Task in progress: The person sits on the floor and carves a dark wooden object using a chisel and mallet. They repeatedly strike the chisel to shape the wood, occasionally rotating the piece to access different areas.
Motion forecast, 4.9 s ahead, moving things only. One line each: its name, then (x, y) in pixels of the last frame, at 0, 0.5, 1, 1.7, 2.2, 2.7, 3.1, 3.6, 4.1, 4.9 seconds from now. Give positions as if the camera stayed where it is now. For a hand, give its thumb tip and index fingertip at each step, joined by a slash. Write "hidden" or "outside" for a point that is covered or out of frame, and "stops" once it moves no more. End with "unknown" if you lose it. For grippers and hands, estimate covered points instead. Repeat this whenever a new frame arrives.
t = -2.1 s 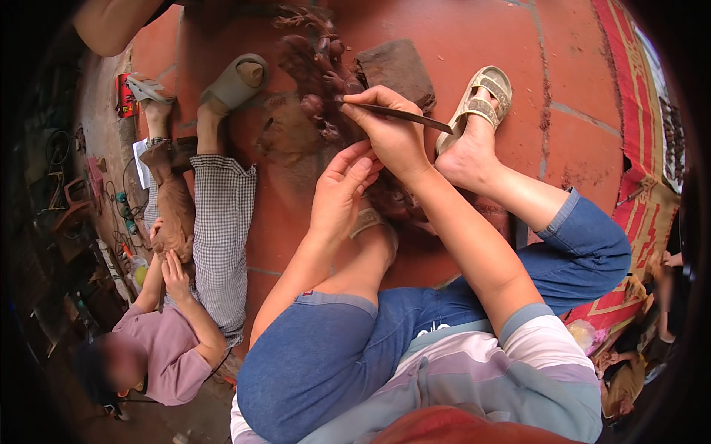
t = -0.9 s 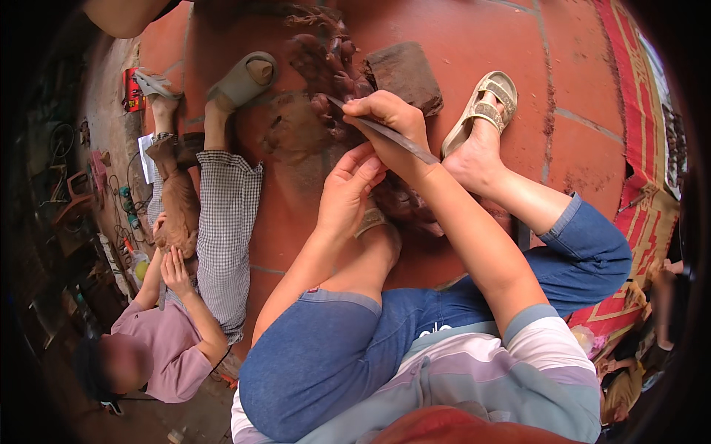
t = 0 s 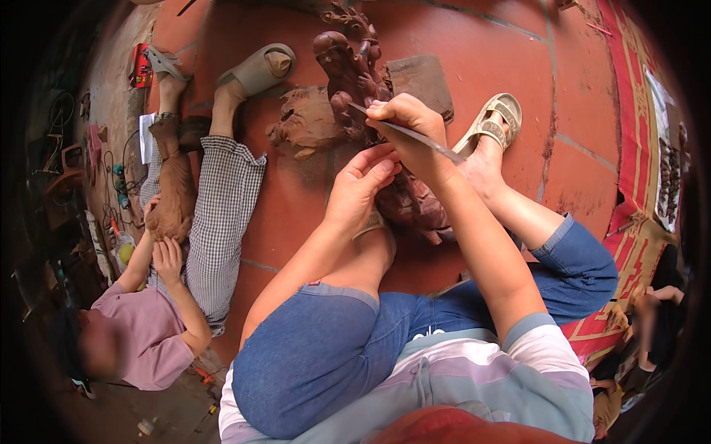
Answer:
flat metal carving blade: (407, 132) (406, 139) (442, 33) (410, 136) (395, 145) (393, 147) (387, 147) (388, 155) (392, 153) (408, 131)
dark red wooden statue: (375, 131) (378, 131) (378, 134) (380, 137) (371, 148) (370, 152) (370, 158) (367, 159) (366, 155) (369, 146)
left hand: (387, 160)/(389, 146) (390, 161)/(392, 144) (360, 137)/(348, 99) (372, 156)/(337, 122) (360, 140)/(348, 112) (349, 122)/(347, 108) (350, 126)/(348, 116) (354, 128)/(350, 118) (356, 124)/(350, 113) (358, 117)/(352, 107)
right hand: (368, 120)/(370, 112) (372, 124)/(369, 116) (396, 34)/(399, 36) (363, 117)/(376, 117) (355, 118)/(365, 118) (349, 116)/(361, 118) (350, 123)/(358, 122) (350, 125)/(358, 124) (353, 121)/(360, 121) (361, 109)/(372, 112)

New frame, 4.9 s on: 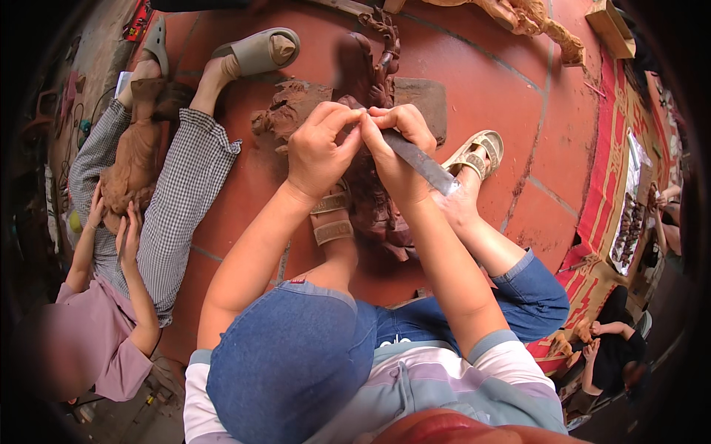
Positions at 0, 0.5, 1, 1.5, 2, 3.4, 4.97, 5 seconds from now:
flat metal carving blade: (409, 152) (421, 146) (416, 164) (405, 154) (417, 151) (333, 42) stops
dark red wooden statue: (364, 158) (367, 156) (371, 156) (371, 146) (371, 145) (374, 150) stops
left hand: (360, 126)/(358, 115) (364, 125)/(366, 113) (368, 133)/(369, 120) (372, 176)/(371, 162) (377, 186)/(376, 163) (350, 93)/(346, 99) (351, 87)/(344, 88) (352, 87)/(344, 88)
right hand: (367, 120)/(377, 125) (373, 116)/(378, 125) (380, 128)/(379, 131) (375, 131)/(381, 119) (380, 134)/(383, 119) (334, 80)/(333, 72) (338, 78)/(338, 69) (338, 77)/(339, 68)

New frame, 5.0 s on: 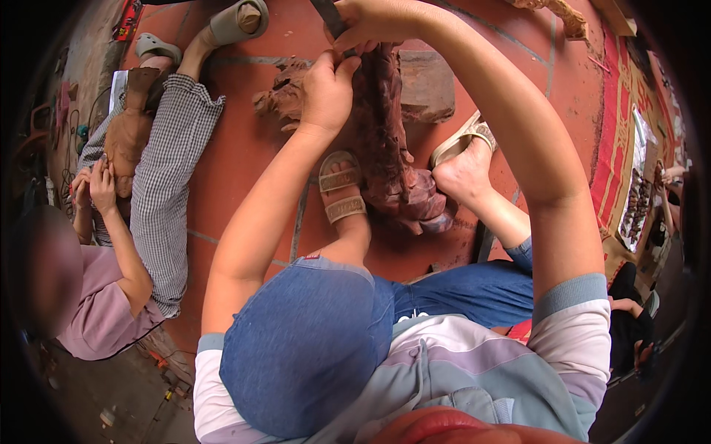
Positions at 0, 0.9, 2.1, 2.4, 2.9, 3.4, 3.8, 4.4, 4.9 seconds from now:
flat metal carving blade: (330, 18) (338, 37) (343, 45) (386, 67) (476, 132) (590, 282) (579, 294) (563, 280) (544, 243)
left hand: (355, 59)/(347, 62) (363, 64)/(352, 64) (359, 62)/(359, 59) (352, 51)/(354, 49) (405, 160)/(402, 165) (564, 207)/(533, 185) (577, 212)/(538, 205) (527, 180)/(467, 204) (425, 150)/(392, 229)
right hand: (340, 49)/(340, 42) outside outside outside (466, 151)/(441, 151) (590, 281)/(585, 269) (582, 294)/(576, 282) (562, 282)/(555, 268) (538, 241)/(529, 227)

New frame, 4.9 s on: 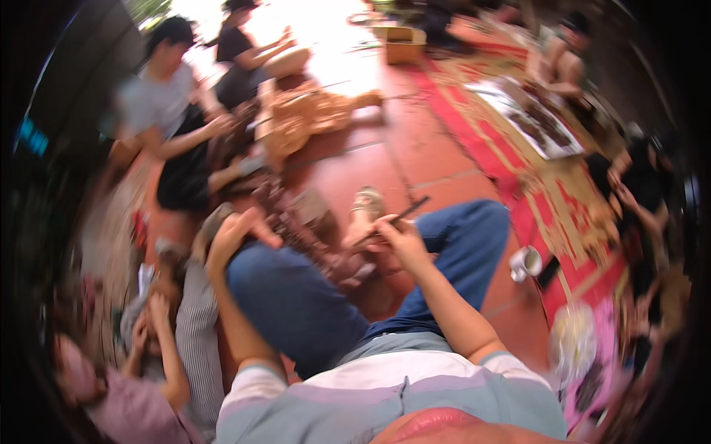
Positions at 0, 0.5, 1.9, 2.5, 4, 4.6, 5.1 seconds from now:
flat metal carving blade: (391, 221) (331, 214) (269, 178) (257, 193) (249, 205) (251, 205) (257, 201)
left hand: (250, 210)/(270, 245) (283, 343)/(298, 344) (248, 262)/(251, 262) (269, 224)/(269, 225) stops
right hand: (380, 222)/(374, 224) (324, 217)/(320, 220) (265, 197)/(264, 194) (243, 172)/(242, 176) (238, 201)/(239, 194) (239, 200)/(242, 193) (247, 193)/(250, 184)

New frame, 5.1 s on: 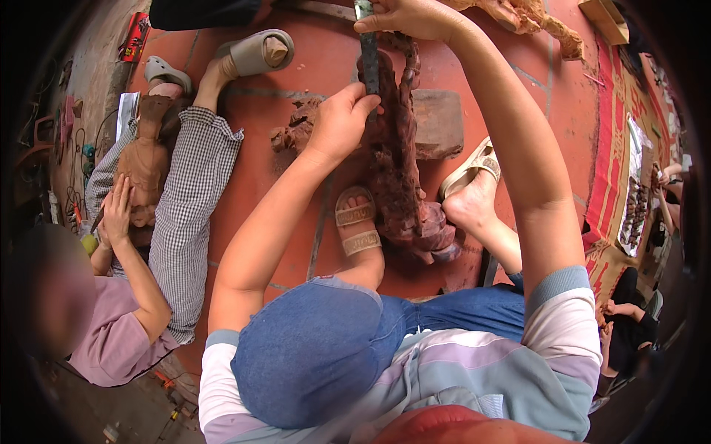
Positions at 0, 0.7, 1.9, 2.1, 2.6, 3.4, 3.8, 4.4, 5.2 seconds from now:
flat metal carving blade: (369, 49) (448, 153) (433, 164) (426, 178) (420, 179) (416, 175) (417, 186) (424, 177) (424, 179)
dark red wooden statue: (396, 153) (391, 157) (387, 153) stops
left hand: (374, 94)/(374, 101) (366, 144)/(355, 114) (370, 163)/(357, 131) stops
right hand: (359, 27)/(370, 13) (419, 140)/(423, 139) (400, 148)/(406, 148) (394, 155)/(402, 156) (391, 159)/(401, 161) (389, 158)/(399, 160) (390, 163)/(399, 165) (394, 156)/(400, 156) (392, 158)/(399, 158)

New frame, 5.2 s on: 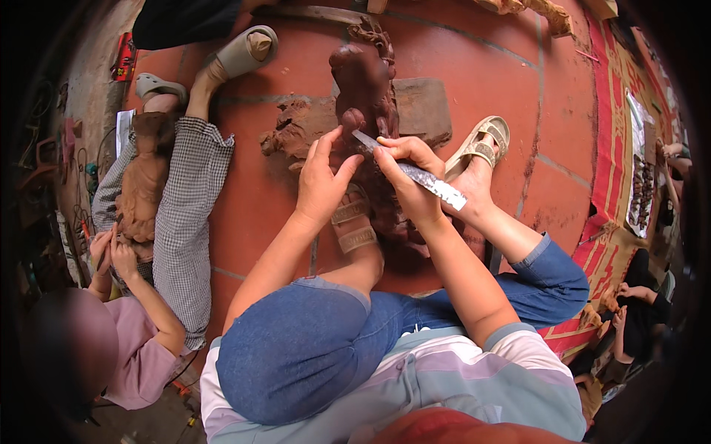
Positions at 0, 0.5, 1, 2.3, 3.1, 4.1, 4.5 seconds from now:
flat metal carving blade: (410, 170) (424, 157) (403, 180) (407, 164) (404, 176) (427, 139) (413, 158)
right hand: (376, 151)/(383, 151) (390, 143)/(399, 141) (370, 155)/(380, 153) (373, 140)/(383, 140) (373, 151)/(380, 143) (393, 126)/(399, 133) (382, 136)/(391, 139)

